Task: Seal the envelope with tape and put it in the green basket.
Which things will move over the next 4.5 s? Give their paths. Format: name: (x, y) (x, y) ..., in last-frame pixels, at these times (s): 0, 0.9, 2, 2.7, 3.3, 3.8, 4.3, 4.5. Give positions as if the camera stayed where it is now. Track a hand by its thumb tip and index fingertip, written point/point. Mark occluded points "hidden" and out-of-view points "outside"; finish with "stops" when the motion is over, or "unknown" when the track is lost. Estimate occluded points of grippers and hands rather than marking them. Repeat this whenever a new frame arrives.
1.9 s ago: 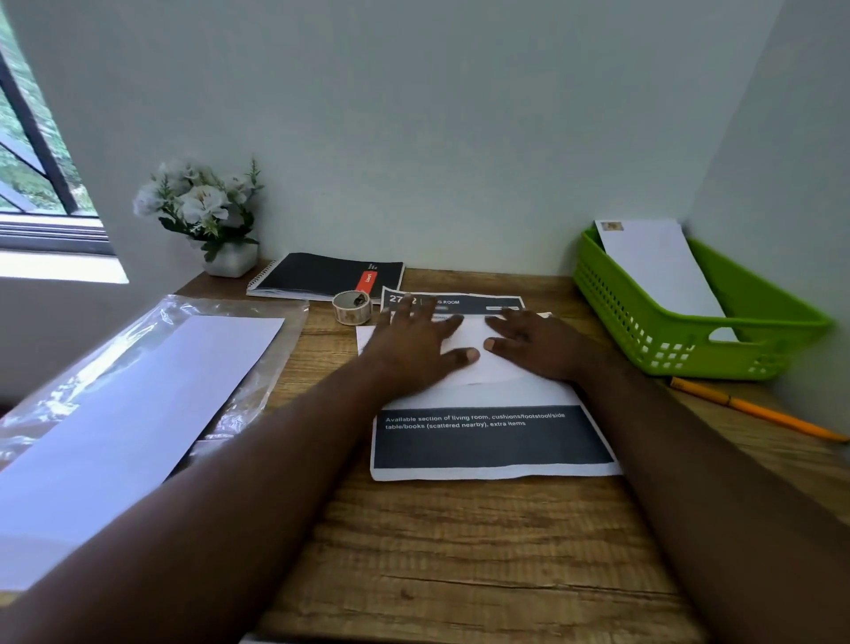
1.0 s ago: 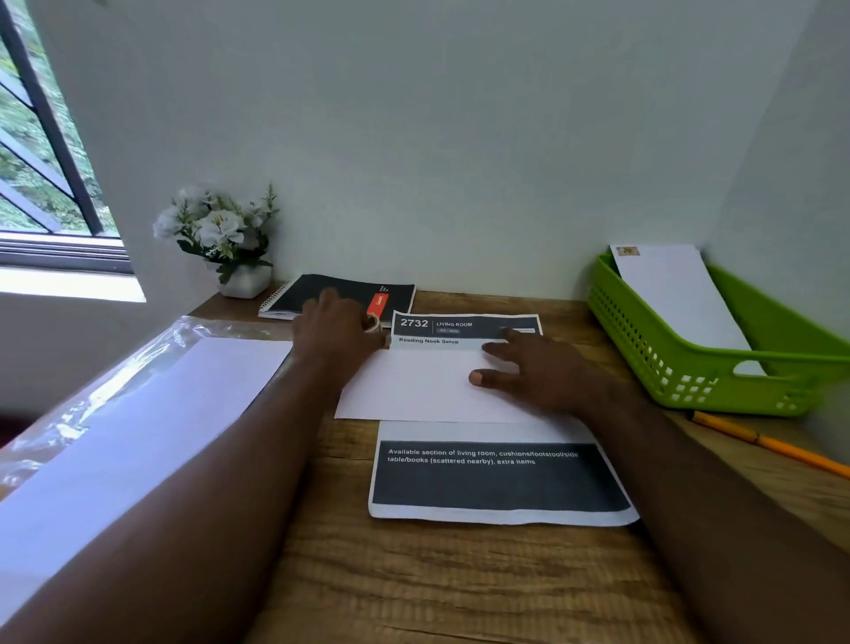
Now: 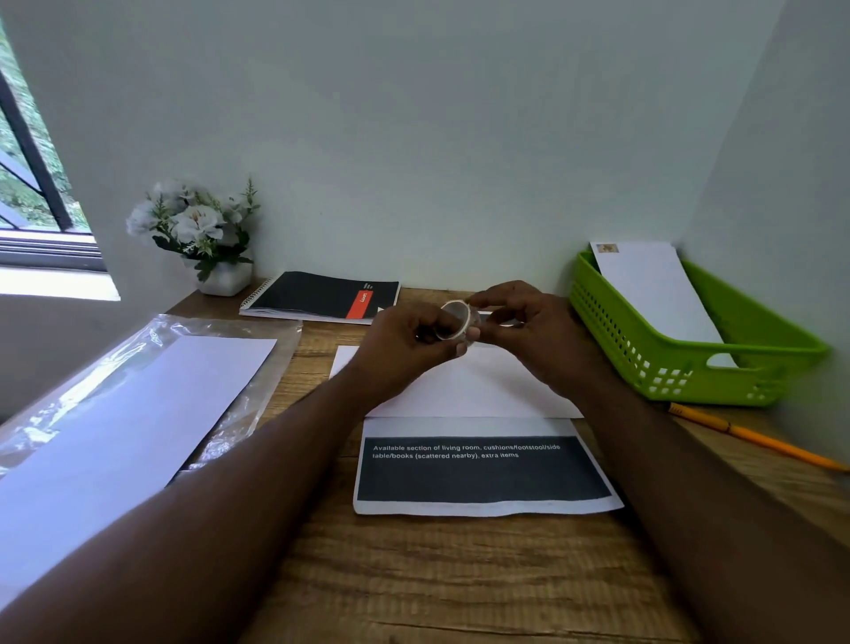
white envelope: (454, 385) (454, 385) (461, 384) (398, 407) stops
small tape roll: (456, 320) (363, 304) (332, 324) stops
small brown stamp: hidden (512, 314) (514, 338) (511, 350) (512, 371) stops
left hand: (467, 347)/(461, 335) (375, 316)/(361, 320) (427, 336)/(440, 304) (464, 372)/(467, 381) (499, 385)/(502, 357) (497, 382)/(517, 355) (496, 381)/(517, 367) (497, 381)/(517, 368)
right hand: (468, 330)/(469, 301) (509, 312)/(521, 301) (509, 336)/(504, 320) (511, 349)/(510, 340) (509, 362)/(507, 356) (510, 366)/(508, 364) stops

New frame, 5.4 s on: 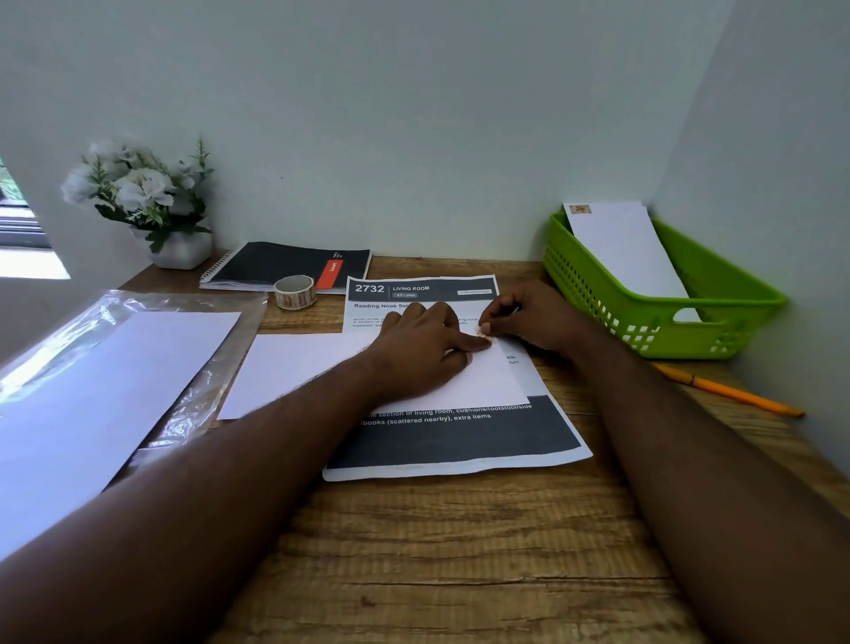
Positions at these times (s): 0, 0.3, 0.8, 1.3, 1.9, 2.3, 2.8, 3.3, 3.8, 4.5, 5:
white envelope: (369, 372) (368, 373) (367, 372) (368, 372) (366, 371) (368, 372) (368, 363) (366, 328) (550, 118) (643, 209) (653, 255)
small brown stamp: (483, 333) (483, 334) (485, 336) (481, 334) (482, 332) (480, 329) (485, 312) (485, 265) outside (605, 120) (602, 201)
left hand: (470, 347)/(490, 335) (469, 346)/(489, 337) (468, 344)/(482, 320) (466, 345)/(444, 310) (470, 348)/(447, 322) (469, 352)/(437, 321) (455, 325)/(438, 301) (438, 269)/(438, 248) outside (597, 168)/(612, 159) (641, 222)/(641, 226)
right hand: (480, 328)/(479, 326) (482, 331)/(483, 327) (480, 328)/(488, 325) (478, 348)/(492, 324) (478, 316)/(485, 316) (480, 326)/(484, 318) (485, 334)/(475, 301) (503, 292)/(489, 248) (659, 166)/(729, 92) (687, 266)/(691, 244) (699, 262)/(687, 265)

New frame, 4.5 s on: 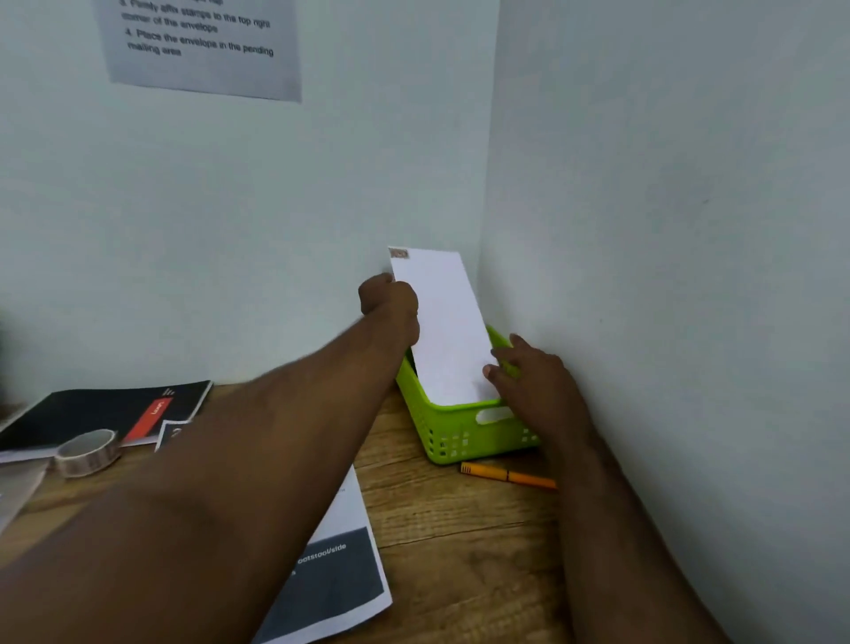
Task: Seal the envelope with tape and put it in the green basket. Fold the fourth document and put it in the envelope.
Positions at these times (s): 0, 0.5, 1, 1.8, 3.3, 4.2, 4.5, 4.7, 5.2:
white envelope: (442, 323) (461, 360) (462, 362) (437, 361) stops
printed document: (325, 538) (325, 538) (325, 538) (256, 536) (269, 544) (270, 539) (290, 544) (288, 550) (276, 499)
small brown stamp: (398, 252) (412, 316) (412, 317) (394, 323) stops
left hand: (402, 290)/(412, 283) (451, 330)/(446, 336) (467, 331)/(458, 338) (215, 471)/(222, 449) (251, 466)/(269, 449) (219, 467)/(213, 448) (237, 477)/(215, 459) (231, 474)/(213, 462) (256, 474)/(251, 457)
right hand: (487, 367)/(491, 346) (494, 363)/(491, 365) (491, 359)/(495, 347) (246, 496)/(256, 486) (269, 465)/(266, 454) (293, 452)/(307, 441) (279, 470)/(285, 430) (281, 475)/(286, 424) (304, 463)/(287, 464)

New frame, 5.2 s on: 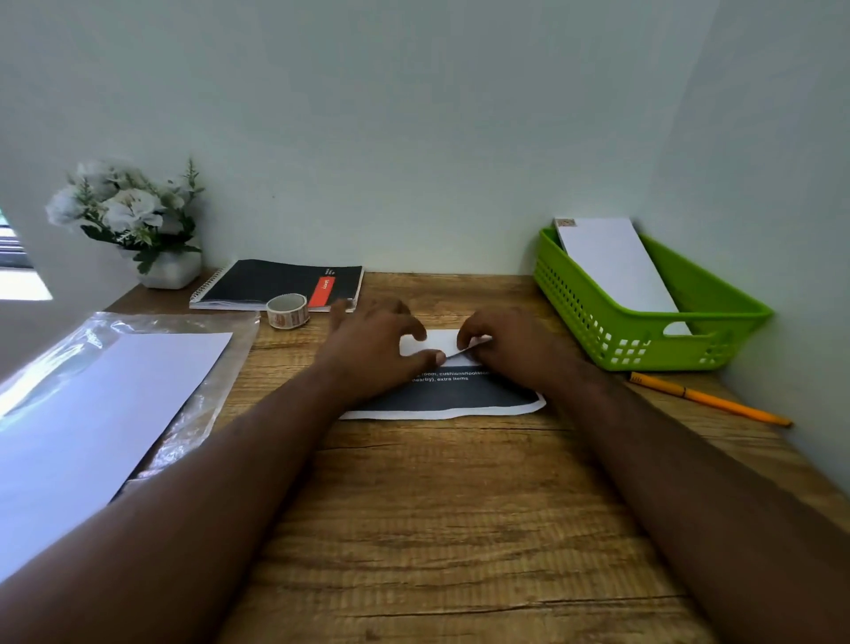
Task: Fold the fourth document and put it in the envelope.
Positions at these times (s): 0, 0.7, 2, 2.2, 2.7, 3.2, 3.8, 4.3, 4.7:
printed document: (442, 376) (433, 383) (432, 377) (438, 367) (448, 346) (445, 355) (437, 351) (430, 352) (438, 355)
left hand: (440, 348)/(427, 335) (431, 346)/(426, 328) (420, 358)/(396, 333) (420, 339)/(420, 299) (422, 319)/(435, 314) (438, 350)/(440, 336) (433, 346)/(424, 325) (380, 341)/(355, 310) (414, 346)/(407, 319)
right hand: (472, 348)/(457, 346) (433, 344)/(438, 336) (451, 361)/(455, 312) (464, 325)/(461, 300) (483, 328)/(479, 320) (453, 364)/(443, 343) (431, 352)/(441, 332) (462, 365)/(507, 349) (462, 356)/(472, 331)

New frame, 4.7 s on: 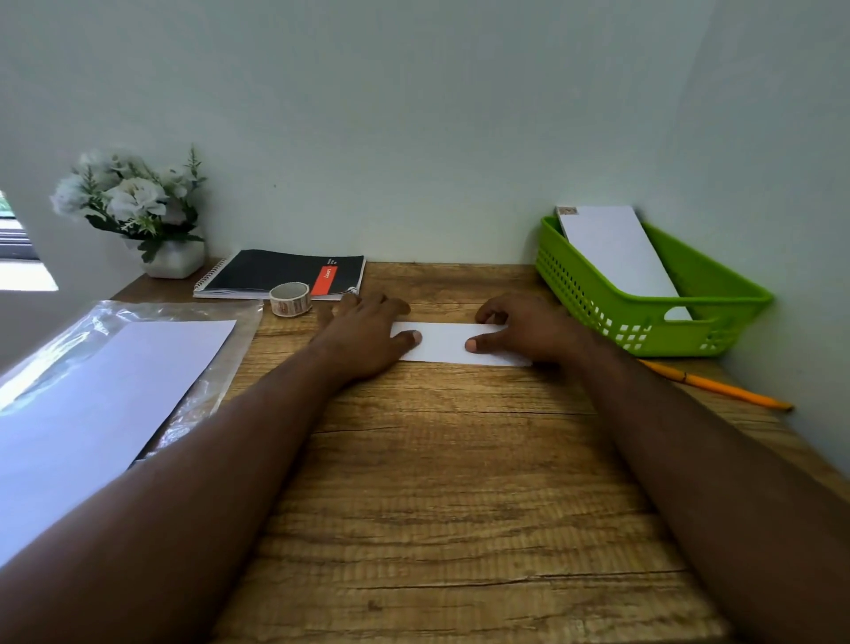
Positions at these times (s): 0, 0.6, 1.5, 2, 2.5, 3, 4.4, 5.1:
printed document: (440, 343) (445, 324) (436, 344) (427, 344) (426, 344) (429, 345) (490, 328) (490, 328)
white envelope: (93, 414) (93, 414) (93, 414) (93, 414) (93, 414) (93, 414) (6, 482) (356, 206)
left hand: (416, 333)/(409, 307) (434, 305)/(438, 301) (437, 343)/(429, 313) (391, 345)/(372, 313) (356, 325)/(360, 325) (340, 320)/(346, 323) (235, 350)/(209, 333) (288, 101)/(316, 135)
right hand: (463, 343)/(473, 319) (470, 327)/(471, 315) (436, 347)/(432, 318) (467, 338)/(475, 312) (497, 323)/(493, 322) (505, 322)/(495, 306) (325, 402)/(328, 348) (419, 290)/(432, 241)

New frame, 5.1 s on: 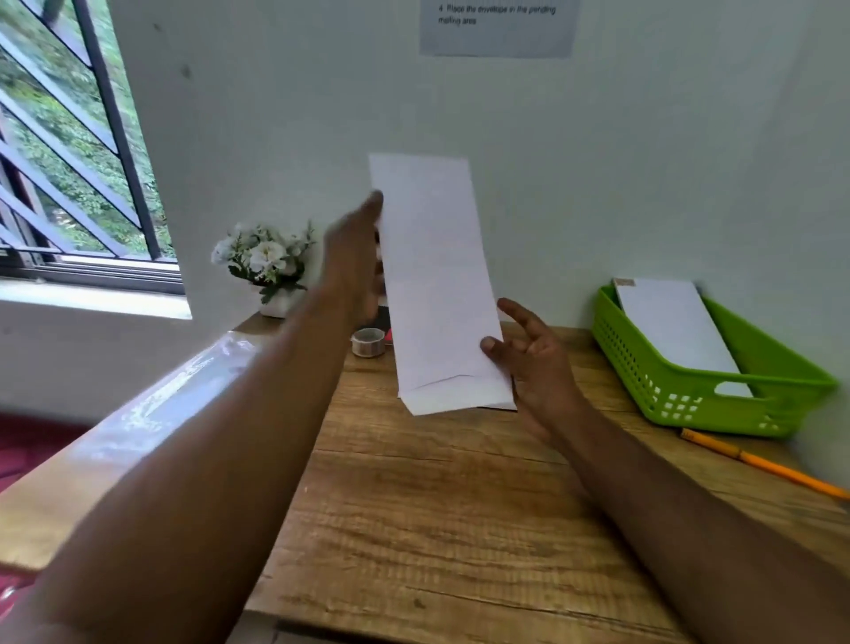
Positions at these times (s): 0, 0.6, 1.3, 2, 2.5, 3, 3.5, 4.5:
printed document: (502, 406) (502, 406) (502, 406) (502, 406) (502, 406) (502, 406) (502, 406) (509, 380)
white envelope: (438, 281) (435, 335) (412, 322) (371, 327) (377, 331) (389, 318) (394, 314) (356, 316)
left hand: (393, 199)/(410, 222) (415, 309)/(424, 307) (384, 286)/(449, 302) (400, 291)/(440, 315) (303, 272)/(359, 288) (351, 278)/(400, 290) (370, 282)/(415, 297) (317, 283)/(355, 291)
right hand: (478, 344)/(492, 304) (452, 370)/(465, 318) (459, 353)/(460, 330) (436, 369)/(442, 321) (440, 395)/(422, 378) (416, 430)/(421, 377) (409, 433)/(412, 353) (497, 367)/(505, 339)

